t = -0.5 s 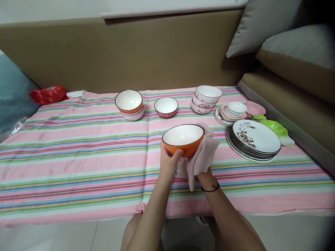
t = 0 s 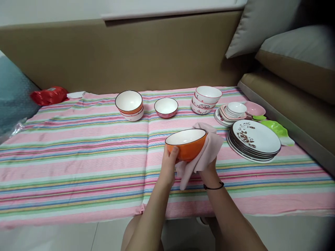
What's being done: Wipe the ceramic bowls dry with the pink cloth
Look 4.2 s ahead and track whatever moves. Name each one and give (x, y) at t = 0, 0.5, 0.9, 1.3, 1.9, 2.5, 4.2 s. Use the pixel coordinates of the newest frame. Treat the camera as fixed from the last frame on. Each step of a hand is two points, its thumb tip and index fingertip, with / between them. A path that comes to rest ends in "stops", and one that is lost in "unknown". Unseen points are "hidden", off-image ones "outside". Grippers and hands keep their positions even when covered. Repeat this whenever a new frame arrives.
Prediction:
orange ceramic bowl with white inside: (186, 144) (175, 136) (170, 134) (172, 134) (172, 136) (171, 134) (178, 139)
pink cloth: (204, 156) (195, 151) (187, 147) (184, 150) (186, 150) (184, 153) hidden
left hand: (175, 144)/(178, 138) (155, 141)/(174, 134) (151, 141)/(173, 134) (150, 142)/(170, 133) (150, 142)/(169, 132) (148, 141)/(166, 132) (150, 140)/(171, 132)

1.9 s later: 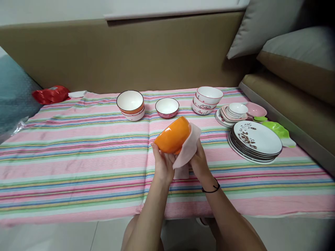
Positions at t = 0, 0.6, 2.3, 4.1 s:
orange ceramic bowl with white inside: (173, 136) (172, 134) (179, 139) (176, 136)

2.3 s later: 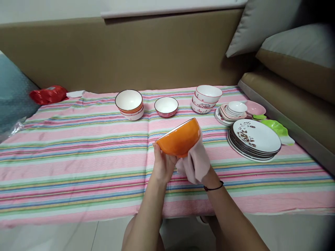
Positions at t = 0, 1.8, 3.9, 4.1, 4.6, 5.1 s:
orange ceramic bowl with white inside: (179, 138) (175, 135) (172, 136) stops

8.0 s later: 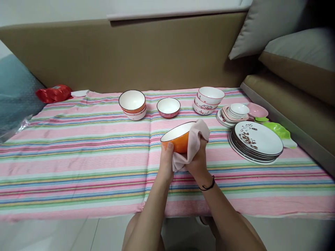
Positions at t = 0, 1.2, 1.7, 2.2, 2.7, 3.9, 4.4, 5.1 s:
orange ceramic bowl with white inside: (178, 137) (179, 140) (173, 140) (168, 140) (168, 140) (181, 142) (185, 143) (176, 139)
pink cloth: (194, 143) (195, 145) (189, 141) (183, 141) (181, 144) (194, 147) (191, 146) (186, 144)
left hand: (171, 140)/(173, 133) (171, 141)/(164, 133) (166, 138)/(162, 133) (164, 136)/(157, 133) (166, 137)/(159, 134) (174, 143)/(169, 135) (177, 143)/(169, 133) (171, 141)/(166, 134)
right hand: (174, 153)/(189, 133) (183, 152)/(186, 135) (181, 154)/(177, 135) (182, 156)/(172, 136) (184, 145)/(174, 136) (195, 141)/(195, 133) unknown

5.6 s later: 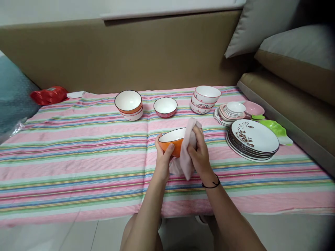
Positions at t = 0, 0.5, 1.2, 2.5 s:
orange ceramic bowl with white inside: (175, 142) (178, 141) (178, 138) (184, 141)
pink cloth: (187, 149) (186, 152) (178, 148) hidden
left hand: (171, 142)/(162, 134) (184, 149)/(166, 134) (160, 138)/(164, 133) (176, 146)/(176, 137)
right hand: (187, 140)/(189, 123) (190, 137)/(193, 127) (179, 142)/(191, 127) unknown

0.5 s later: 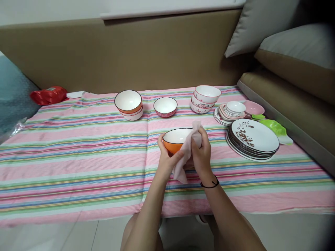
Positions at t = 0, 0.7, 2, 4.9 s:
orange ceramic bowl with white inside: (178, 141) (178, 138) (184, 140) (175, 148)
pink cloth: (186, 151) (178, 148) hidden (190, 149)
left hand: (184, 149)/(166, 133) (161, 138)/(164, 132) (176, 146)/(176, 137) (157, 139)/(181, 142)
right hand: (190, 137)/(193, 127) (179, 142)/(191, 127) unknown

